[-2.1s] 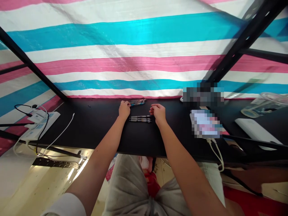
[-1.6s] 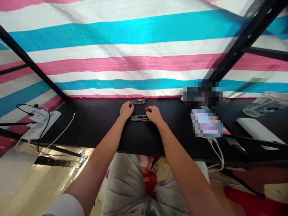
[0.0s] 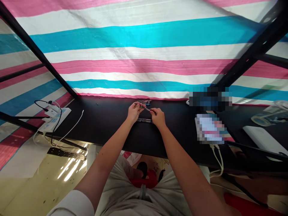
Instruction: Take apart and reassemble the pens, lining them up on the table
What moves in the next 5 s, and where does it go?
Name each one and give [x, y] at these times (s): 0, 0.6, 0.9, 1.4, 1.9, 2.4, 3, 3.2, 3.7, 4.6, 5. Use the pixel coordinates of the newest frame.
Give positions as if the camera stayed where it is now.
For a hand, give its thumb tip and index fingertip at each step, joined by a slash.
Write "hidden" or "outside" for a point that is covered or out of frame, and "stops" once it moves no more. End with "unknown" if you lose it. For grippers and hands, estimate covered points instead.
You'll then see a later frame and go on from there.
clear pen with grey grip: [145, 107] [145, 108] [146, 107] [146, 109] [148, 107] [147, 107] [147, 108] [147, 108] [146, 109] [141, 107] [136, 105]
left hand: [140, 102]/[140, 104] [140, 103]/[138, 103] [141, 105]/[140, 105] [140, 104]/[137, 111] [141, 106]/[141, 105] [143, 105]/[142, 105] [142, 103]/[138, 104] [142, 103]/[138, 105] [142, 104]/[137, 106] [140, 102]/[135, 105] [134, 100]/[130, 104]

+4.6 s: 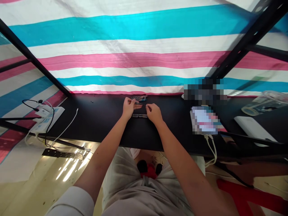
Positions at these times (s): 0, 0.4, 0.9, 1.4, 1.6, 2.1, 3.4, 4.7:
left hand: [135, 97]/[131, 101] [130, 96]/[126, 100] [133, 97]/[128, 101] [140, 101]/[135, 103] [136, 99]/[133, 100] [131, 96]/[130, 99] [135, 98]/[132, 100] [139, 103]/[138, 104]

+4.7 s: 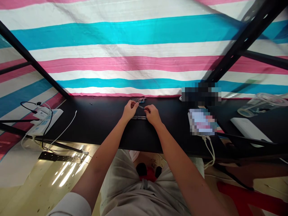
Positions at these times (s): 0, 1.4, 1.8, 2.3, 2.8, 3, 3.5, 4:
left hand: [138, 104]/[137, 105] [139, 106]/[138, 109] [139, 105]/[138, 108] [131, 97]/[138, 103] [125, 96]/[138, 104] stops
right hand: [146, 111]/[144, 110] [145, 111]/[142, 111] [145, 111]/[142, 111] [157, 102]/[151, 100] [156, 103]/[152, 100] stops

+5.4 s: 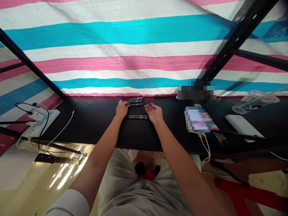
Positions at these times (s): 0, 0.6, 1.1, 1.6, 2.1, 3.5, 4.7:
clear pen with grey grip: [137, 116] [137, 116] [140, 116] [140, 117] [141, 117] [139, 106] [140, 105]
left hand: [128, 105]/[129, 104] [129, 104]/[129, 103] [137, 116]/[139, 116] [138, 117]/[138, 117] [139, 117]/[139, 117] [133, 100]/[132, 103] [135, 101]/[132, 104]
right hand: [152, 106]/[152, 104] [150, 106]/[150, 103] [150, 107]/[150, 104] [151, 107]/[151, 104] [151, 106]/[151, 105] [145, 107]/[143, 105] [147, 104]/[147, 105]

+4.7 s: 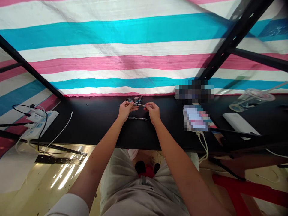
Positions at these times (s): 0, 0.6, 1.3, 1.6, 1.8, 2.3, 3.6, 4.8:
left hand: [134, 101]/[131, 104] [132, 100]/[127, 106] [132, 101]/[127, 107] [135, 104]/[133, 102] [136, 104]/[134, 105] stops
right hand: [146, 104]/[146, 105] [144, 106]/[143, 105] [143, 107]/[143, 105] [143, 107]/[144, 106] [144, 107]/[145, 106] [144, 109]/[143, 106] [144, 110]/[142, 111] [142, 109]/[142, 110]

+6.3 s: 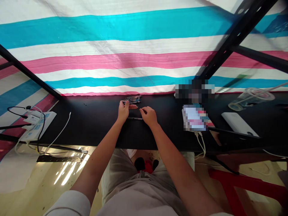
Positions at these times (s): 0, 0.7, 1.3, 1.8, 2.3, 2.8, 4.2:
clear pen with grey grip: [131, 105] [137, 108] stops
left hand: [128, 100]/[127, 103] [137, 107]/[135, 107] [136, 106]/[133, 106] stops

